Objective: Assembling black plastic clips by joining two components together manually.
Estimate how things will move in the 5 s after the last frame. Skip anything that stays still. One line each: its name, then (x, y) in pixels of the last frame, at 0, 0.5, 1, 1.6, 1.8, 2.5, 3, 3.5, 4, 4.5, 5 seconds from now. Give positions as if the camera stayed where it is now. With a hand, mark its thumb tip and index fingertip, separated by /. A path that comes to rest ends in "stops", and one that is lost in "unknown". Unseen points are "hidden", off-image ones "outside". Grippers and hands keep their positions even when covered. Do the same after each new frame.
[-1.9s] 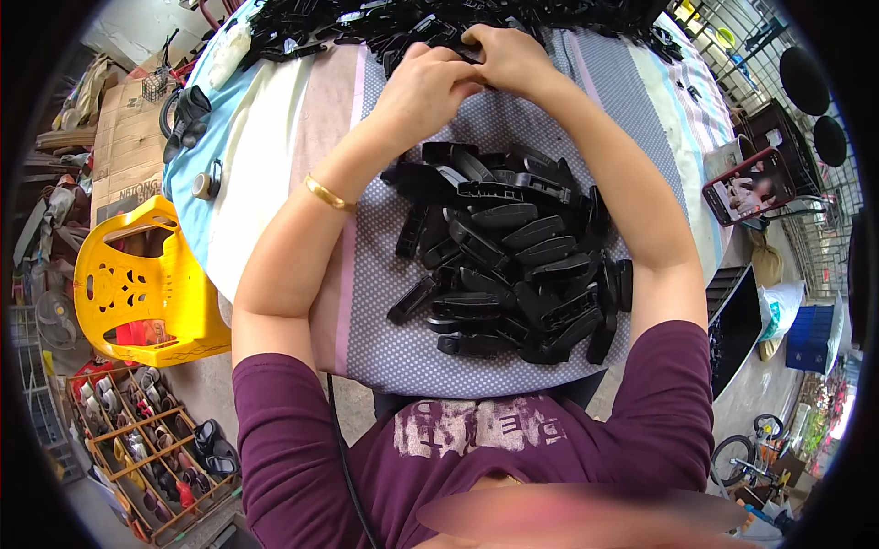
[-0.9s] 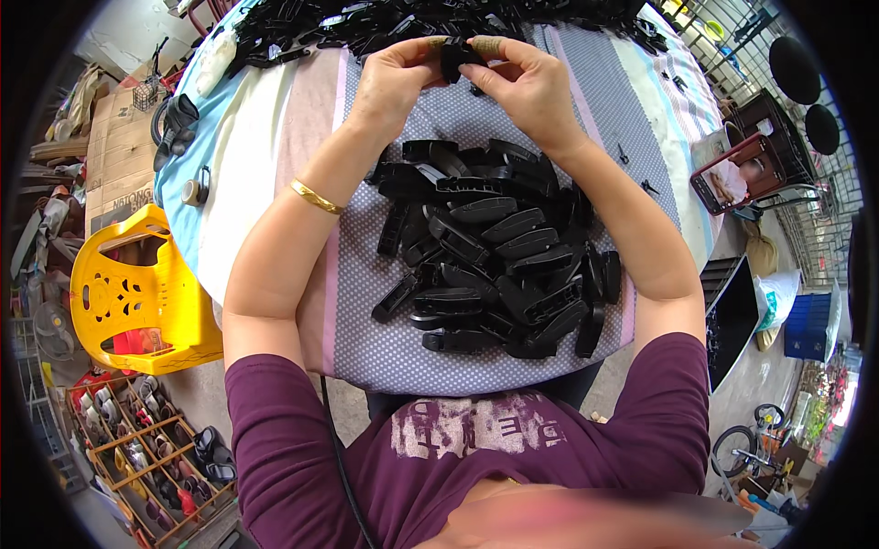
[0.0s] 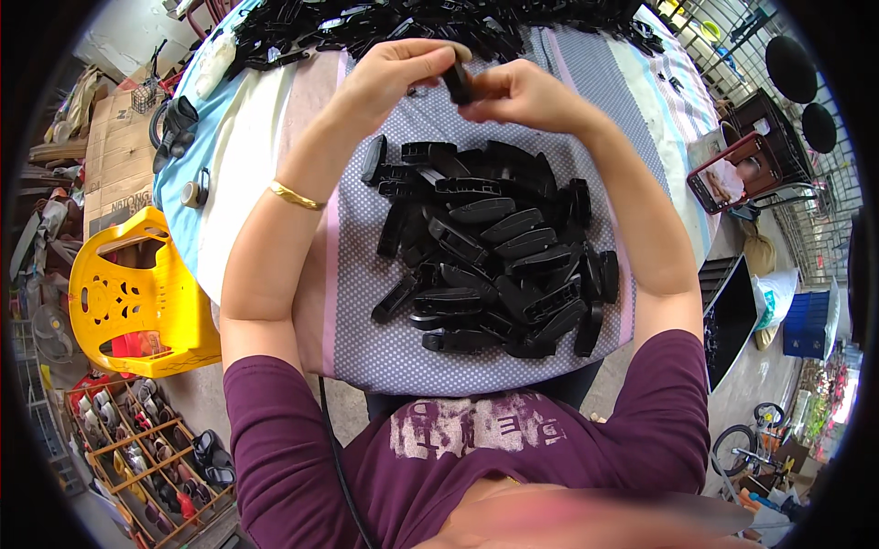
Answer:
black plastic clip half: (485, 84) (489, 81) (456, 65) (473, 61) (467, 63) (474, 65) (479, 59) (478, 72) hidden hidden hidden
black plastic clip half: hidden hidden hidden hidden hidden hidden hidden hidden (511, 66) (546, 68) (493, 54)
left hand: (451, 62)/(465, 52) (483, 109)/(496, 88) (467, 83)/(458, 49) (468, 65)/(472, 45) (463, 61)/(465, 38) (466, 54)/(472, 34) (482, 66)/(484, 33) (485, 90)/(486, 55) (506, 112)/(503, 103) (477, 73)/(481, 49) (464, 52)/(466, 38)
right hand: (471, 101)/(463, 93) (536, 33)/(527, 19) (488, 70)/(483, 50) (489, 70)/(487, 45) (485, 73)/(485, 47) (476, 85)/(486, 66) (473, 88)/(468, 72) (474, 86)/(461, 68) (510, 64)/(505, 52) (537, 78)/(532, 47) (495, 66)/(495, 52)

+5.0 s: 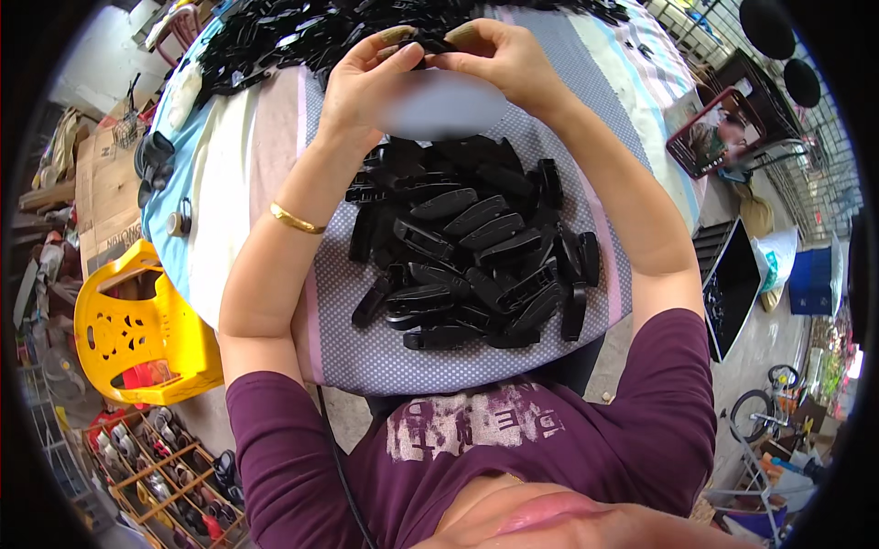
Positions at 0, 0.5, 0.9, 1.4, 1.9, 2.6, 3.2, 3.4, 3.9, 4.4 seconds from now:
black plastic clip half: hidden hidden hidden hidden hidden (294, 75) (361, 93) (372, 91) (380, 85) (385, 81)
black plastic clip half: hidden hidden hidden hidden hidden hidden hidden hidden (399, 52) (398, 77)
left hand: (407, 49)/(409, 34) (407, 51)/(404, 30) (419, 52)/(411, 30) (415, 47)/(427, 25) (429, 132)/(441, 101) (275, 64)/(288, 60) (356, 79)/(365, 73) (368, 83)/(377, 66) (373, 79)/(380, 59) (379, 85)/(378, 55)
right hand: (441, 58)/(442, 43) (429, 73)/(433, 59) (426, 73)/(437, 57) (416, 85)/(419, 74) (451, 65)/(453, 40) (347, 97)/(328, 67) (426, 72)/(426, 54) (426, 64)/(430, 48) (404, 59)/(401, 24) (398, 81)/(394, 53)

